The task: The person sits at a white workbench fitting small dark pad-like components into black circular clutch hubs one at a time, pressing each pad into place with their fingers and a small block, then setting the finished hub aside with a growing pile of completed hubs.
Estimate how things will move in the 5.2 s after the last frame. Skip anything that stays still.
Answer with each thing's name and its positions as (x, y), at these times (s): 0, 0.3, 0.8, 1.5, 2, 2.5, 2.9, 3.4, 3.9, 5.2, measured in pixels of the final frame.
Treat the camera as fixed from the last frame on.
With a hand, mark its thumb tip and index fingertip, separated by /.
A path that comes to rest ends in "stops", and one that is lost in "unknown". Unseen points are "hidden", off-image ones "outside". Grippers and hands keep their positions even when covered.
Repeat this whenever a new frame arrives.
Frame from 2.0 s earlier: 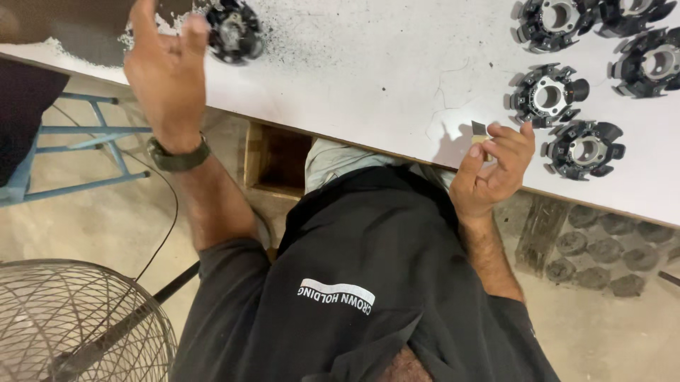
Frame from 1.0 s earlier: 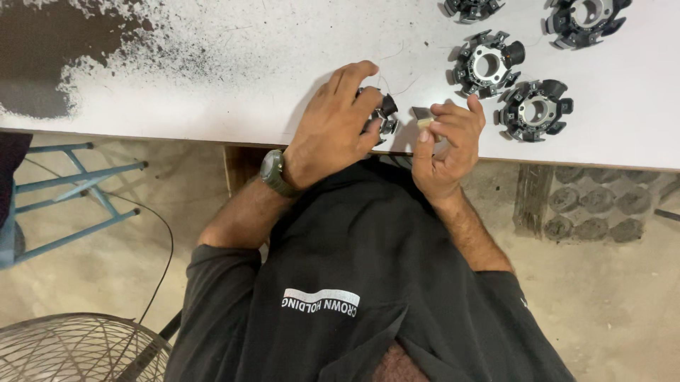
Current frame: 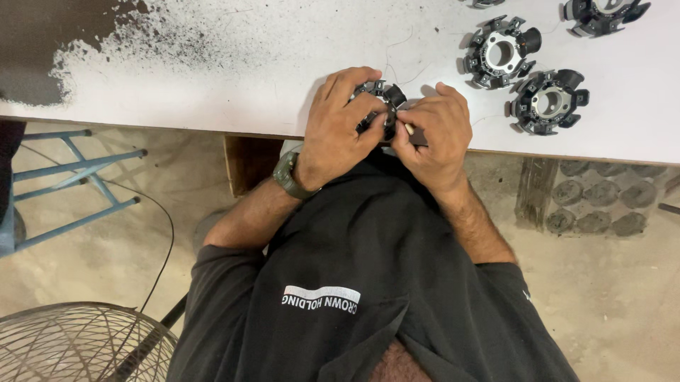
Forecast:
small blade tool with taped handle: (407, 127) (389, 131) (366, 143) (349, 155) (354, 162) (407, 147) (415, 148) (398, 156) (392, 160) (435, 132)
black circular hub with silver center: (376, 110) (364, 111) (354, 120) (350, 127) (352, 134) (374, 132) (377, 135) (376, 140) (375, 142) (465, 63)
black circular hub with silver center: hidden (32, 40) (32, 40) (32, 40) (32, 40) (32, 40) (32, 40) (32, 40) (32, 40) (65, 45)
left hand: (382, 118)/(381, 109) (364, 115)/(358, 109) (341, 127)/(334, 123) (325, 137)/(317, 133) (331, 145)/(324, 142) (365, 128)/(364, 116) (376, 139)/(379, 125) (363, 138)/(360, 129) (358, 149)/(353, 142) (96, 20)/(23, 1)
right hand: (403, 118)/(409, 115) (381, 124)/(386, 118) (359, 135)/(362, 131) (343, 146)/(343, 145) (350, 154)/(348, 152) (399, 142)/(405, 136) (405, 145)/(411, 139) (390, 152)/(393, 145) (388, 151)/(386, 148) (439, 142)/(456, 134)

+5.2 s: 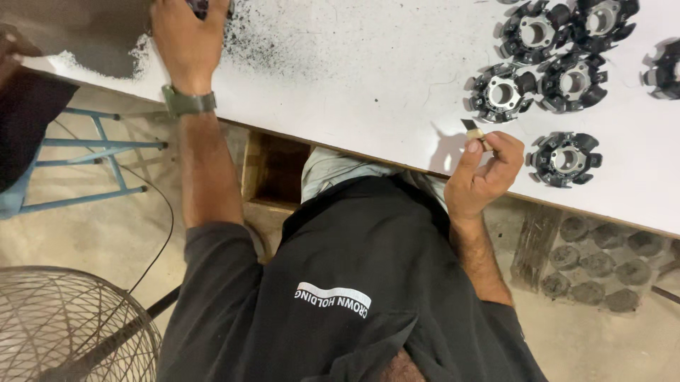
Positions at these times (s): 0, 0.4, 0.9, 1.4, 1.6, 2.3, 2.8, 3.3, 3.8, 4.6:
small blade tool with taped handle: (474, 133) (474, 131) (460, 131) (440, 135) (436, 139) (434, 139) (428, 138) (421, 131) (436, 132) (441, 133)
black circular hub with silver center: (202, 6) (317, 62) (419, 124) (412, 128) (412, 128) (411, 125) (406, 122) (404, 122) (404, 123) (410, 123)
left hand: outside (346, 85)/outside (422, 145)/(444, 108) (412, 131)/(412, 120) (412, 132)/(411, 121) (416, 129)/(415, 120) (404, 125)/(398, 122) (401, 123)/(398, 120) (401, 120)/(400, 98) (406, 114)/(409, 105)
right hand: (476, 142)/(491, 137) (477, 143)/(490, 136) (462, 137)/(474, 138) (435, 139)/(443, 134) (431, 139)/(440, 130) (428, 134)/(437, 127) (421, 133)/(429, 128) (417, 133)/(423, 128) (434, 134)/(440, 130) (435, 129)/(443, 124)

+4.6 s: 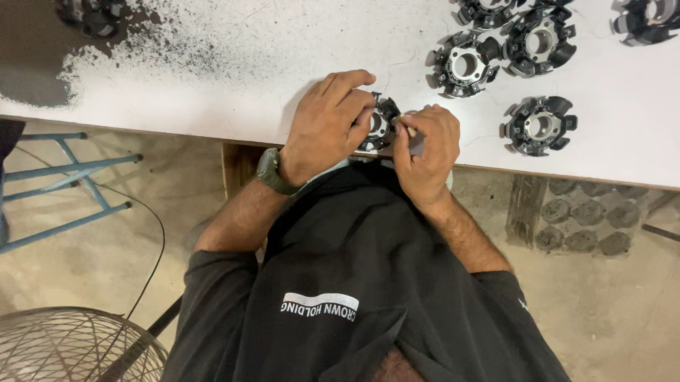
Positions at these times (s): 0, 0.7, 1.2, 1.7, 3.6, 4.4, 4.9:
small blade tool with taped handle: (407, 127) (412, 130) (409, 130) (400, 141) (433, 131) (408, 119) (406, 125)
black circular hub with silver center: (372, 122) (376, 124) (378, 132) (379, 134) (491, 76) stops
black circular hub with silver center: (91, 13) (91, 13) (91, 13) (91, 13) hidden (372, 124) (371, 122)
left hand: (367, 113)/(368, 102) (380, 111)/(385, 101) (378, 127)/(383, 116) (369, 125)/(374, 112) unknown
right hand: (400, 123)/(407, 118) (404, 124)/(411, 119) (404, 129)/(409, 123) (393, 139)/(399, 130) (437, 143)/(451, 140) (413, 131)/(415, 125) (399, 125)/(409, 118)

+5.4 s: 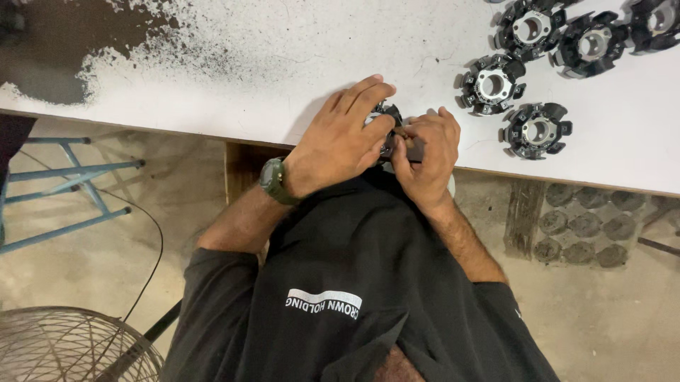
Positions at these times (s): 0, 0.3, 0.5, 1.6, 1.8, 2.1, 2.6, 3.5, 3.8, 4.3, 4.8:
small blade tool with taped handle: (406, 139) (402, 141) (402, 139) (401, 140) (399, 140) (396, 138) (411, 135) (411, 135) (410, 136) (400, 144) (396, 148)
left hand: (377, 143)/(384, 124) (377, 134)/(373, 116) (375, 131)/(372, 122) (374, 127)/(369, 128) (373, 126)/(367, 128) (373, 127)/(367, 125) (368, 115)/(371, 104) (362, 120)/(366, 113) (374, 131)/(379, 121) (367, 129)/(370, 118) (363, 133)/(364, 126)
right hand: (399, 137)/(407, 129) (396, 139)/(401, 131) (395, 138)/(399, 128) (393, 136)/(398, 129) (392, 135)/(395, 129) (392, 136)/(395, 130) (403, 131)/(411, 124) (402, 131)/(409, 124) (402, 133)/(409, 126) (390, 139)/(396, 131) (387, 139)/(390, 135)

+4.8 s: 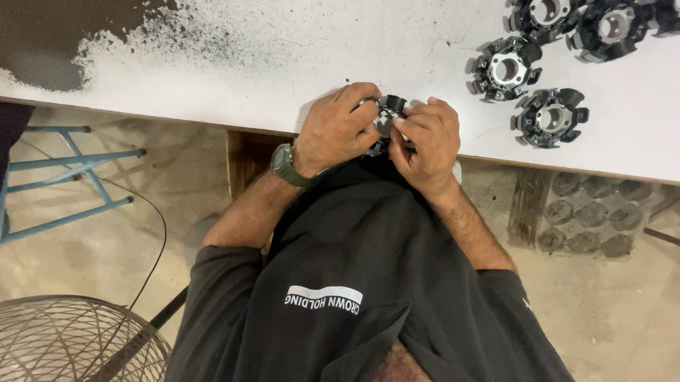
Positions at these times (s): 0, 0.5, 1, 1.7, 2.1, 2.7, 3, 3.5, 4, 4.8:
small blade tool with taped handle: (404, 136) (404, 134) (406, 135) (438, 131) (429, 102) (435, 110) (422, 113) (405, 117) (402, 118) (400, 123)
black circular hub with silver center: (379, 124) (380, 124) (383, 124) (420, 105) (452, 52) (457, 35) stops
left hand: (370, 120)/(371, 112) (374, 122)/(373, 114) (378, 125)/(378, 115) (348, 72)/(341, 58) unknown
right hand: (394, 126)/(398, 122) (394, 125)/(399, 119) (397, 126)/(402, 125) (432, 131)/(438, 131) (431, 117)/(435, 111) (437, 123)/(445, 119) (419, 122)/(432, 117) (398, 117)/(405, 108) (396, 117)/(402, 107) (392, 118)/(396, 111)

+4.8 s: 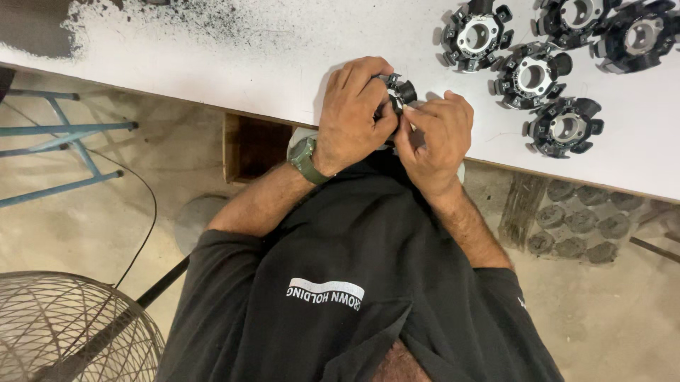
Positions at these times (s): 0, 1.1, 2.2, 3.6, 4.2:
small blade tool with taped handle: (411, 123) (425, 116) (413, 131) (428, 105) (450, 107)
black circular hub with silver center: (388, 104) (387, 107) (390, 122) (473, 87) (522, 43)
black circular hub with silver center: outside outside outside outside (375, 86)
left hand: (385, 106)/(381, 101) (384, 93)/(387, 85) (377, 116)/(377, 110) outside (367, 122)/(369, 44)
right hand: (404, 116)/(410, 110) (418, 114)/(426, 108) (406, 124)/(413, 120) (429, 117)/(433, 108) (454, 118)/(458, 115)

